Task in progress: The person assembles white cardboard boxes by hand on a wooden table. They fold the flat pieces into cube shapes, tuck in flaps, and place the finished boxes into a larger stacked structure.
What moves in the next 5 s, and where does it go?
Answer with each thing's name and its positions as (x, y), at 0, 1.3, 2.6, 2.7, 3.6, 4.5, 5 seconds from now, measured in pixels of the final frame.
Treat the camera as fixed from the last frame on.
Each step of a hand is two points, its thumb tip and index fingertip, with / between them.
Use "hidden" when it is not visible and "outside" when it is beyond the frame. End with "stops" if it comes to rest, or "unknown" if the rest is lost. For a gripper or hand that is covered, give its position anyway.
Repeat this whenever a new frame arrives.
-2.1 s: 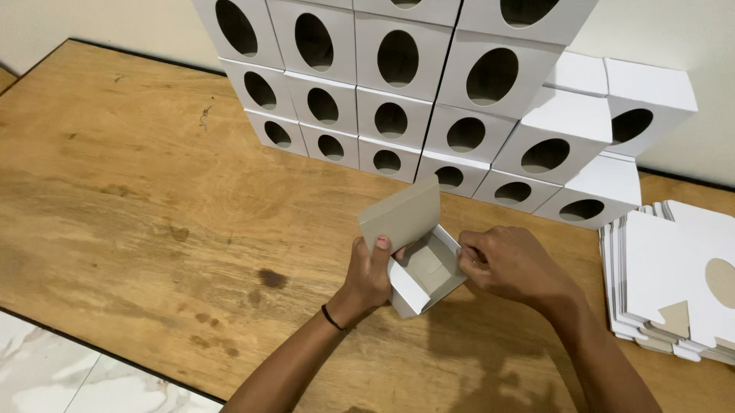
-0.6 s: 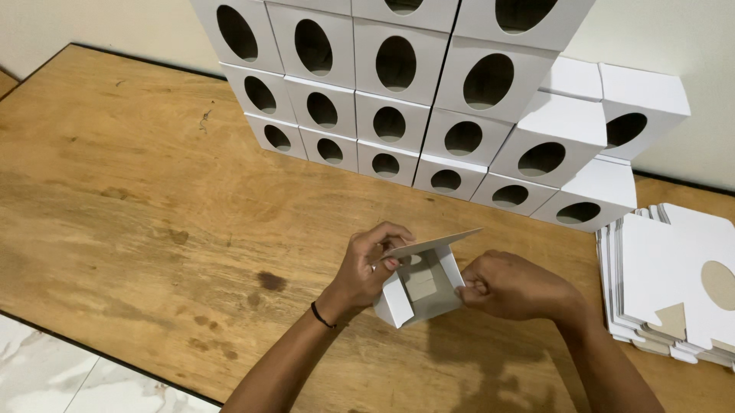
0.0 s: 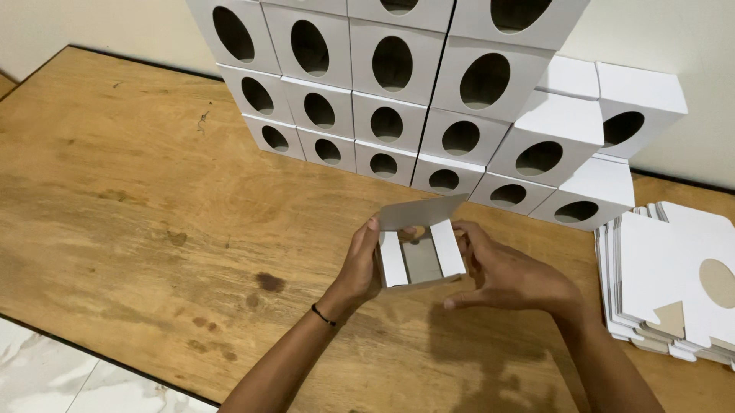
white cardboard box with oval window: (420, 252) (442, 273) (434, 269) (434, 270) (422, 272) (443, 276) (448, 300)
left hand: (373, 217)/(413, 220) (425, 280)/(433, 240) (418, 257)/(429, 237) (420, 258)/(431, 243) (408, 235)/(419, 225) (421, 309)/(420, 243) (420, 285)/(422, 268)
right hand: (444, 313)/(453, 238) (452, 256)/(458, 235) (449, 257)/(456, 228) (446, 258)/(456, 230) (466, 324)/(453, 231) (464, 310)/(465, 257) (501, 343)/(476, 290)

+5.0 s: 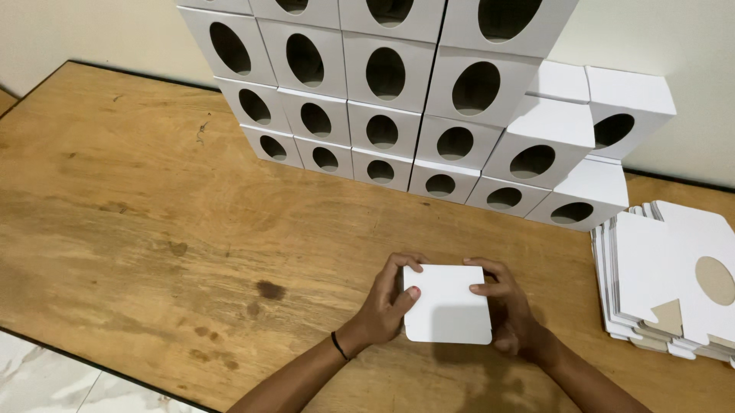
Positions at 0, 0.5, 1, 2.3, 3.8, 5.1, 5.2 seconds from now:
left hand: (418, 288)/(420, 272) (421, 277)/(429, 268) (420, 264)/(431, 260) (440, 272)/(443, 269) (417, 270)/(434, 276) (397, 269)/(422, 282) (398, 271)/(425, 282)
right hand: (499, 343)/(473, 292) (469, 275)/(456, 268) (474, 267)/(467, 263) (454, 273)/(450, 276) (447, 278)/(441, 278) (477, 278)/(455, 283) (476, 280)/(458, 282)

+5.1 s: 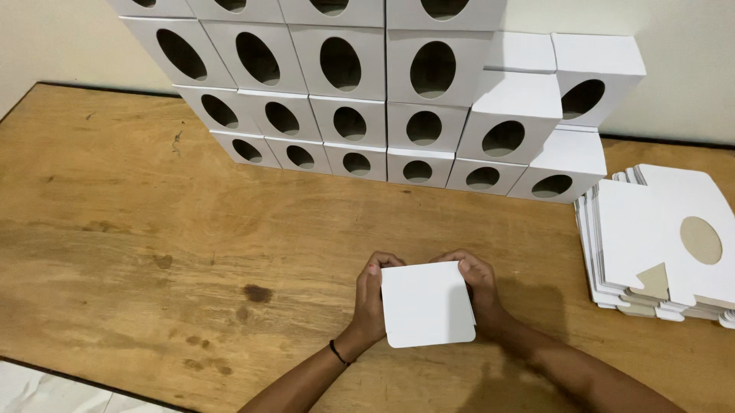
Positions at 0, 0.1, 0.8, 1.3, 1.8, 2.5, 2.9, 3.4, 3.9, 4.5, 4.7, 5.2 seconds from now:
white cardboard box with oval window: (427, 304) (428, 305) (432, 304) (432, 307) (426, 294) (421, 263) (428, 260) stops
left hand: (374, 263)/(403, 272) (375, 265)/(406, 273) (373, 264)/(414, 274) (370, 261)/(416, 277) (369, 255)/(406, 270) (391, 316)/(397, 236) (410, 297)/(402, 250) (410, 291)/(411, 252) (410, 291)/(412, 253) (407, 288)/(414, 266) (408, 287)/(416, 271) (404, 286)/(415, 277)
right hand: (458, 263)/(439, 270) (457, 265)/(441, 269) (463, 257)/(449, 260) (462, 257)/(445, 260) (456, 253)/(440, 241) (447, 293)/(431, 244) (447, 292)/(434, 248) (455, 290)/(444, 259) (456, 291)/(444, 260) (450, 285)/(445, 261) (447, 284)/(439, 267) (423, 289)/(420, 286)

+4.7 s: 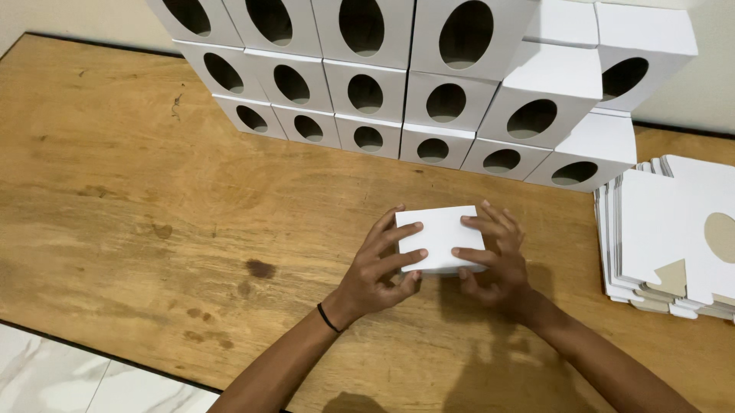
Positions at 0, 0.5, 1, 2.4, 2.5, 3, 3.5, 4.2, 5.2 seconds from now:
left hand: (418, 271)/(429, 256) (416, 271)/(428, 263) (425, 273)/(427, 267) (426, 271)/(423, 267) (427, 272)/(425, 267) (425, 274)/(423, 267) (423, 274)/(423, 264) (427, 274)/(424, 260) (431, 285)/(419, 229)
right hand: (459, 271)/(452, 253) (433, 274)/(431, 271) (430, 272)/(430, 272) (438, 273)/(445, 264) (443, 269)/(445, 264) (448, 268)/(447, 261) (469, 269)/(457, 254) (446, 272)/(452, 256) (471, 264)/(455, 263)

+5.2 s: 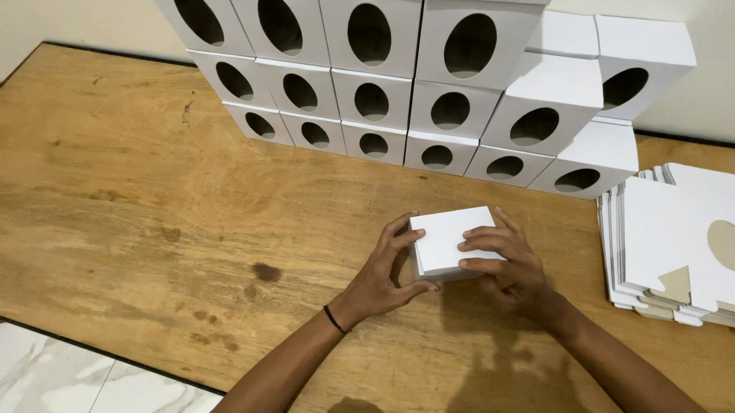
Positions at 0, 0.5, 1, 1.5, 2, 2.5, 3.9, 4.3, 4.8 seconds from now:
white cardboard box with oval window: (454, 244) (452, 240) (453, 240) (454, 239) (454, 237) (450, 213) (435, 205) (458, 203) (663, 95)
left hand: (436, 289)/(425, 234) (435, 286)/(425, 234) (436, 288)/(429, 243) (438, 280)/(439, 253) (435, 272)/(439, 261) (416, 245)/(410, 230) (412, 248)/(386, 204) (416, 242)/(414, 208) (565, 199)/(581, 133)
right hand: (476, 268)/(460, 267) (474, 260)/(459, 259) (479, 280)/(457, 264) (469, 267)/(457, 263) (480, 264)/(495, 212) (455, 259)/(497, 209) (461, 249)/(491, 204) (467, 237)/(483, 203) (653, 147)/(680, 152)

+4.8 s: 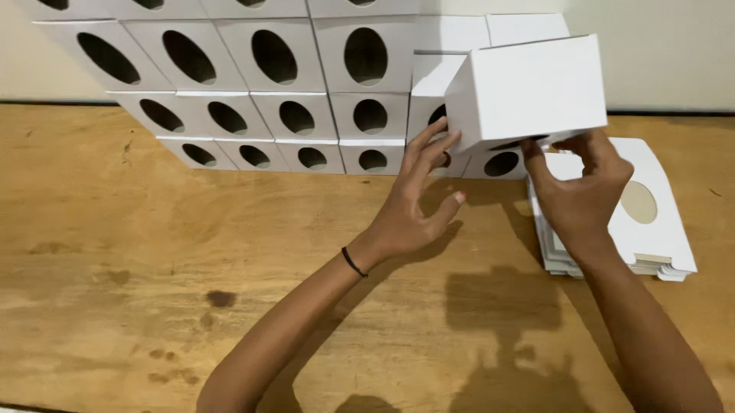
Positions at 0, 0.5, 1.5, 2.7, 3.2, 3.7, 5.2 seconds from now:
white cardboard box with oval window: (526, 96) (568, 91) (512, 113) (523, 112) stops
flat white box blank with oval cutout: (620, 201) (620, 201) (620, 201) (620, 201) (620, 201) (613, 210) (627, 224)
left hand: (461, 192)/(461, 135) (505, 187)/(506, 128) (477, 187)/(466, 141) (468, 188)/(457, 144) (498, 215)/(501, 192) (577, 261)/(579, 221) (546, 235)/(525, 190)
right hand: (530, 139)/(549, 141) (556, 134)/(577, 129) (523, 146)/(533, 129) (523, 152)/(543, 144) (547, 169)/(589, 135) (640, 244)/(679, 236) (727, 263)/(714, 276)

